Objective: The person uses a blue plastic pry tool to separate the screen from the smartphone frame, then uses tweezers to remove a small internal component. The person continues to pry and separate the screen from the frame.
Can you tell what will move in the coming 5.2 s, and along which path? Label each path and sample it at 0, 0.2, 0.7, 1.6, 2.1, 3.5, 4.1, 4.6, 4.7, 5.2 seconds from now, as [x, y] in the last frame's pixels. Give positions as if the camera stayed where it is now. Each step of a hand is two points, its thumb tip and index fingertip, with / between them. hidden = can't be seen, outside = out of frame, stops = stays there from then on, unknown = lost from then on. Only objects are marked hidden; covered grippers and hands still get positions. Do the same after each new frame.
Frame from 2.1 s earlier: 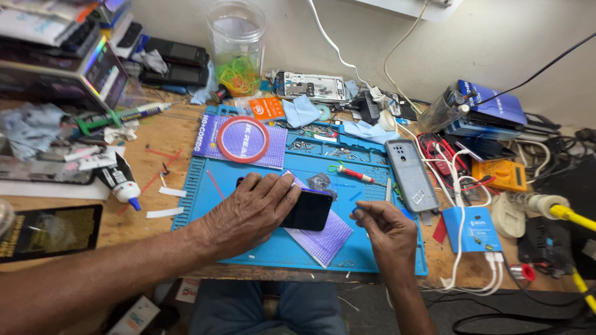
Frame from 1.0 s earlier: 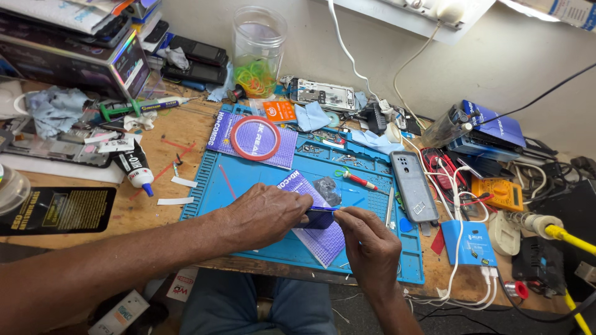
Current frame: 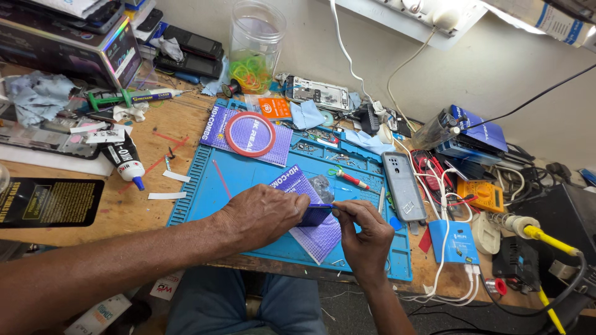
black smartphone with blue frame: [309, 213] [309, 214] [310, 217] [307, 226] [313, 234] [305, 243] [298, 240] stops
round blue plastic pry tool: [332, 206] [335, 206] [336, 208] [337, 208] [345, 204] [334, 201] [328, 197] [326, 195] [326, 196] [332, 198]
left hand: [291, 208]/[286, 205] [293, 210]/[286, 208] [292, 214]/[289, 210] [322, 209]/[318, 194] [329, 223]/[320, 195] [316, 215]/[313, 213] [310, 213]/[307, 212] [310, 214]/[307, 210] [310, 214]/[307, 210] [316, 214]/[312, 208]
right hand: [335, 209]/[337, 201] [336, 210]/[338, 203] [337, 209]/[340, 202] [337, 211]/[339, 201] [344, 207]/[349, 198] [334, 203]/[336, 196] [328, 199]/[328, 194] [326, 198]/[325, 193] [326, 198]/[326, 193] [331, 198]/[331, 193]

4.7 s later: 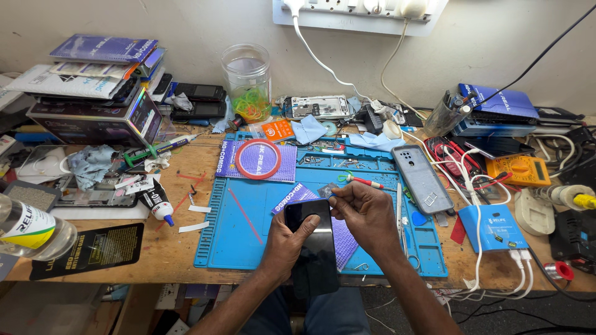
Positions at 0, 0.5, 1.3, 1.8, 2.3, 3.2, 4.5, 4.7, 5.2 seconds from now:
black smartphone with blue frame: [312, 247] [312, 247] outside outside stops
round blue plastic pry tool: [332, 198] [335, 199] [343, 325] [335, 325] [338, 327] [340, 330] [337, 327] [337, 327] [356, 317]
left hand: [318, 218]/[316, 215] [323, 217]/[321, 212] [321, 325]/[327, 319] [315, 310]/[319, 313] [319, 318]/[323, 323] [324, 323]/[328, 327] [318, 318]/[325, 321] [321, 320]/[327, 323] [316, 317]/[326, 320]
right hand: [331, 200]/[331, 195] [334, 200]/[335, 194] [345, 328]/[343, 321] [338, 327]/[338, 324] [339, 326]/[341, 330] [340, 334]/[341, 333] [341, 330]/[341, 324] [341, 328]/[344, 328] [363, 321]/[363, 312]

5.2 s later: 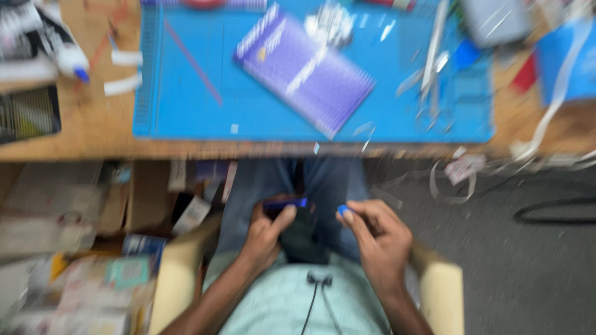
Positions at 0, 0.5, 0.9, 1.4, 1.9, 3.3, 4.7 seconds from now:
black smartphone with blue frame: [298, 231] [290, 125] [305, 65] [320, 61] [316, 70] [304, 83] [301, 82]
round blue plastic pry tool: [343, 209] [415, 74] stops
left hand: [294, 210]/[308, 211] [249, 24]/[264, 29] outside [346, 128]/outside [315, 128]/outside [282, 141]/[314, 35] [262, 139]/[320, 46]
right hand: [349, 216]/[350, 207] [361, 151]/[342, 134] [338, 142]/[332, 93] [339, 137]/[344, 79] [360, 101]/[366, 48] [359, 52]/[342, 30] [354, 69]/[340, 52]

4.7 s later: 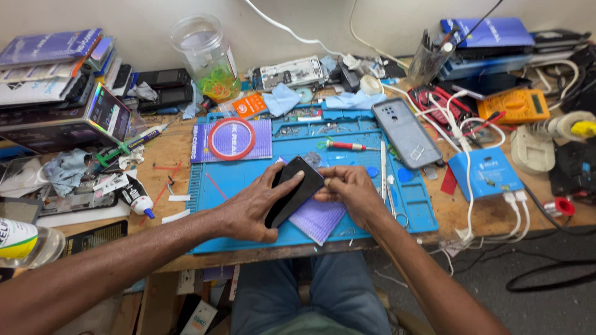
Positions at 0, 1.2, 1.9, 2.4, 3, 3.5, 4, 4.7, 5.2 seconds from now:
black smartphone with blue frame: [292, 192] [277, 200] [280, 202] [281, 204] [280, 202] [281, 203] [280, 201] [288, 193] [291, 185]
left hand: [269, 233]/[300, 171] [238, 202]/[263, 167] [239, 198]/[267, 170] [240, 197]/[270, 171] [237, 198]/[267, 165] [239, 198]/[269, 166] [244, 200]/[271, 165] [272, 225]/[270, 212] [279, 218]/[284, 197]
right hand: [325, 180]/[315, 171] [293, 176]/[286, 171] [281, 172]/[272, 171] [291, 185]/[276, 172] [313, 200]/[295, 186] [323, 207]/[294, 189] [323, 202]/[305, 180] [293, 232]/[301, 192] [279, 233]/[294, 180]

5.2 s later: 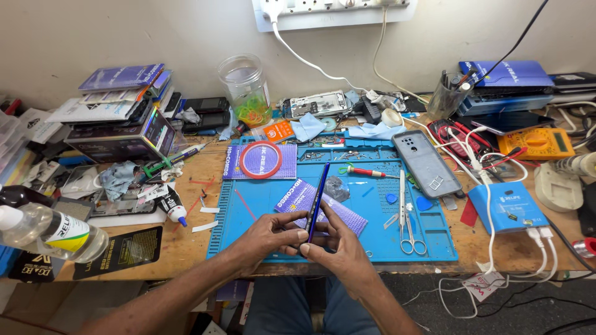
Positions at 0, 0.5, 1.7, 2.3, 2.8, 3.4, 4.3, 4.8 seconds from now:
black smartphone with blue frame: [317, 203] [308, 202] [294, 214] [295, 214] [294, 222] [288, 216] [282, 214] [280, 212]
round blue plastic pry tool: [392, 198] [392, 198] [392, 198] [392, 198] [390, 195] [332, 204] [319, 202] [315, 199]
left hand: [304, 233]/[309, 215] [306, 216]/[307, 191] [305, 227]/[310, 175] [305, 228]/[309, 179] [299, 239]/[314, 189] [292, 231]/[291, 203] [286, 226]/[290, 207] [282, 224]/[290, 203]
right hand: [304, 247]/[319, 199] [298, 253]/[317, 195] [329, 203]/[327, 179] [322, 204]/[320, 181] [390, 202]/[391, 189] [335, 207]/[327, 200] [320, 207]/[314, 203] [316, 202]/[311, 198]

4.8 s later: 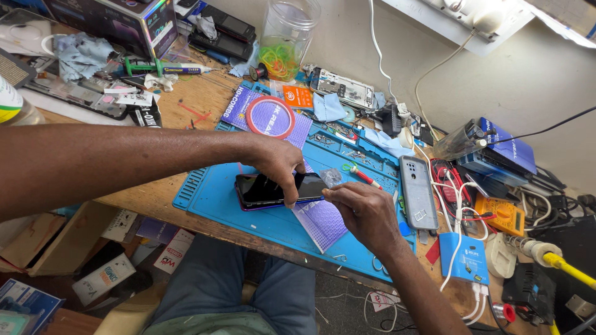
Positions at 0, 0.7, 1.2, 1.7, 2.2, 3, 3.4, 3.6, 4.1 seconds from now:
black smartphone with blue frame: [280, 190] [283, 194] [307, 214] [314, 223] [315, 229] [314, 232] [314, 230] [315, 229] [340, 191]
round blue plastic pry tool: [325, 194] [353, 186] [353, 221] [347, 220] [348, 217] [348, 213] [346, 208] [352, 214] [365, 204]
left hand: [283, 205]/[291, 183] [284, 212]/[287, 186] [308, 236]/[307, 185] [319, 242]/[314, 179] [324, 247]/[313, 183] [327, 249]/[312, 190] [330, 250]/[311, 191] [328, 249]/[309, 191] [351, 209]/[333, 149]
right hand: [330, 199]/[327, 193] [358, 197]/[353, 188] [353, 226]/[362, 207] [347, 221]/[350, 211] [350, 216]/[349, 213] [352, 212]/[350, 203] [346, 207]/[347, 204] [352, 217]/[359, 202] [365, 207]/[368, 198]

